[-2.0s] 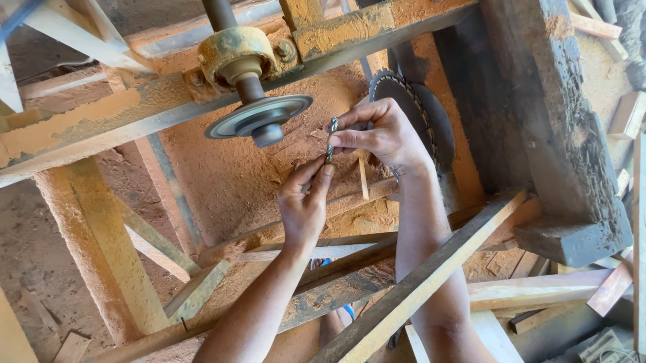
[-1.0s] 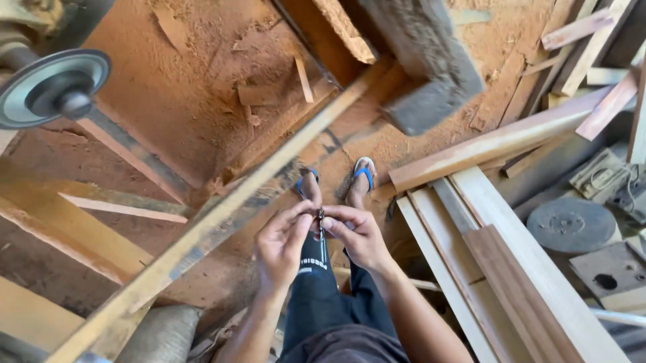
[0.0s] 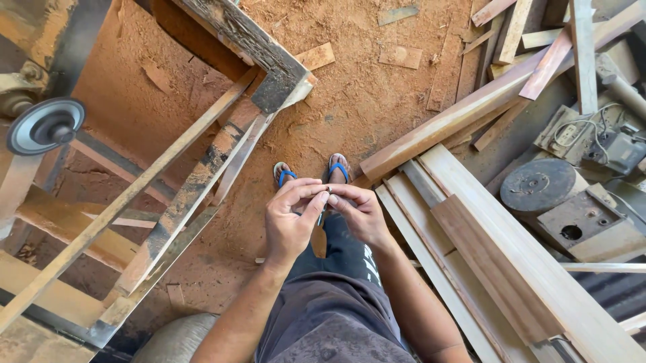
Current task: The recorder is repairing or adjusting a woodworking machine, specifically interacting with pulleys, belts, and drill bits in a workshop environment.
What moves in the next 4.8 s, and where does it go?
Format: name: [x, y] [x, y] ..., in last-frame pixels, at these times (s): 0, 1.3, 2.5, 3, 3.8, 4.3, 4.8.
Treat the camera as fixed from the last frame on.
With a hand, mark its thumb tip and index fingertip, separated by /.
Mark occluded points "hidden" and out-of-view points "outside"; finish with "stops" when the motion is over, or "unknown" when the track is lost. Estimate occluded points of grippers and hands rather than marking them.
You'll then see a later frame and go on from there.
metal twist drill bit: [324, 205] [358, 203] [377, 212] [427, 193] outside outside outside
left hand: [322, 195]/[323, 187] [347, 192]/[356, 189] [367, 205]/[372, 199] [420, 179]/[423, 171] outside outside outside
right hand: [332, 199]/[322, 190] [362, 212]/[362, 197] [374, 220]/[380, 208] [424, 198]/[429, 188] outside outside outside

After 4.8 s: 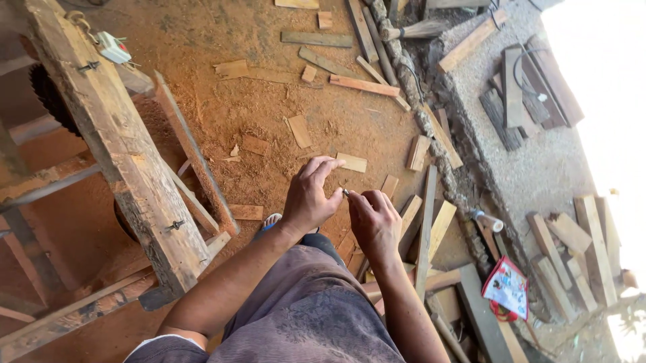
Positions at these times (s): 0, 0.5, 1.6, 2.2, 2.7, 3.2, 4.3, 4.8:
metal twist drill bit: [346, 193] [326, 140] outside outside outside outside outside [104, 34]
left hand: [339, 189]/[340, 161] [321, 138]/[316, 111] [202, 103]/[211, 105] [183, 158]/[184, 151] [196, 173]/[196, 170] [126, 91]/[133, 93] [158, 91]/[162, 89] [74, 38]/[81, 40]
right hand: [351, 200]/[350, 195] [333, 146]/[330, 142] outside outside outside outside outside [114, 32]/[113, 37]

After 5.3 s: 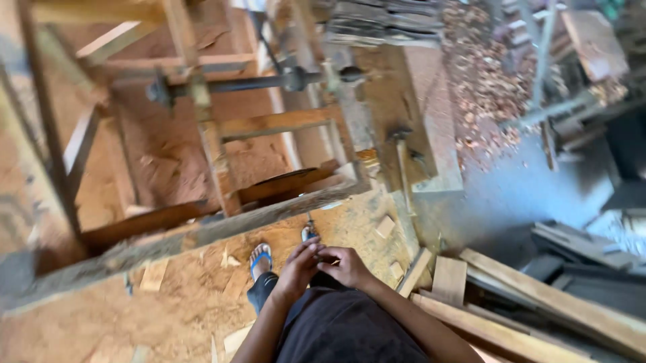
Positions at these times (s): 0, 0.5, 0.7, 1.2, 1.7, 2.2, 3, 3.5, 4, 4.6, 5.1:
metal twist drill bit: [323, 258] [337, 259] [346, 257] [408, 251] [435, 181] [397, 124] [429, 94] hidden hidden hidden hidden
left hand: [312, 249]/[318, 240] [325, 250]/[331, 242] [333, 249]/[338, 241] [398, 246]/[393, 244] [420, 173]/[418, 175] [385, 117]/[378, 116] [457, 73]/[451, 76] [445, 94]/[442, 105] outside outside outside
right hand: [322, 264]/[321, 254] [335, 266]/[331, 258] [343, 265]/[337, 260] [407, 256]/[403, 246] [481, 232]/[482, 220] [489, 188]/[485, 184] [497, 118]/[492, 119] [502, 16]/[497, 17] unknown

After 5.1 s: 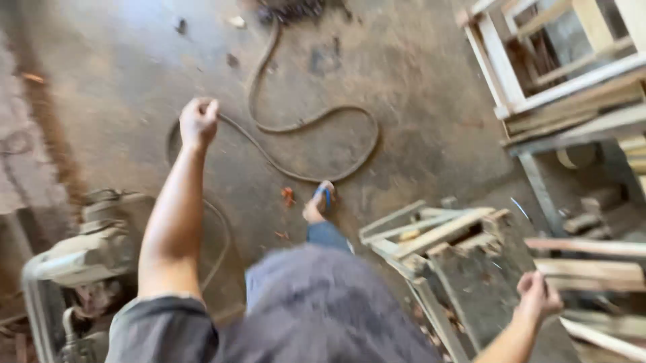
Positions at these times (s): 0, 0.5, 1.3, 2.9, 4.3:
left hand: [220, 111]/[219, 113] [314, 198]/[310, 204] [530, 59]/[523, 63] [578, 83]/[569, 80] [318, 280]/[306, 282]
right hand: [536, 273]/[532, 278] outside outside outside [306, 249]/[293, 261]

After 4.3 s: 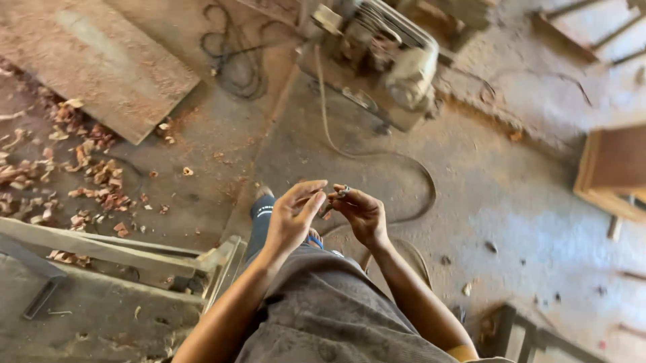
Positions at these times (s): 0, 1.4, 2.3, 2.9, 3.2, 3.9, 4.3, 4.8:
metal twist drill bit: [337, 197] outside outside outside outside outside outside outside
left hand: [321, 197]/[322, 185] outside outside outside outside outside outside outside
right hand: [340, 206]/[340, 189] outside outside outside outside outside outside outside

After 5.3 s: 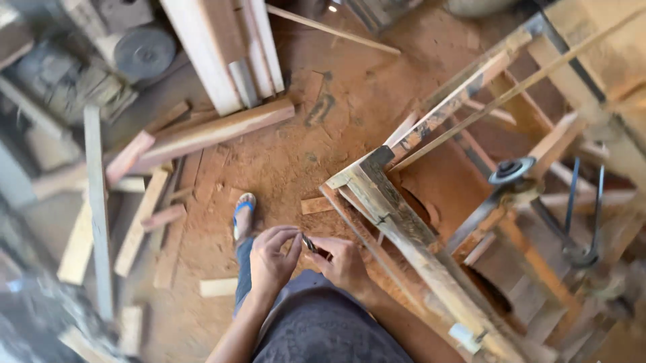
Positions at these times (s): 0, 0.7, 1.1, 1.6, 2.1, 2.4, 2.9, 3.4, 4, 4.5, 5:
metal twist drill bit: [315, 248] [349, 110] [433, 101] [470, 155] [468, 172] [464, 171] [467, 182] [473, 181] stops
left hand: [299, 238]/[298, 235] [367, 82]/[369, 77] [427, 94]/[432, 92] [465, 144]/[467, 147] [463, 164]/[468, 168] [458, 165]/[463, 168] [458, 166]/[458, 173] [466, 163]/[462, 169] stops
right hand: [307, 255]/[310, 237] [358, 101]/[361, 104] [436, 115]/[439, 114] [469, 159]/[472, 164] [470, 174]/[472, 179] [467, 173]/[469, 179] [473, 185]/[474, 190] [479, 187]/[475, 191] stops

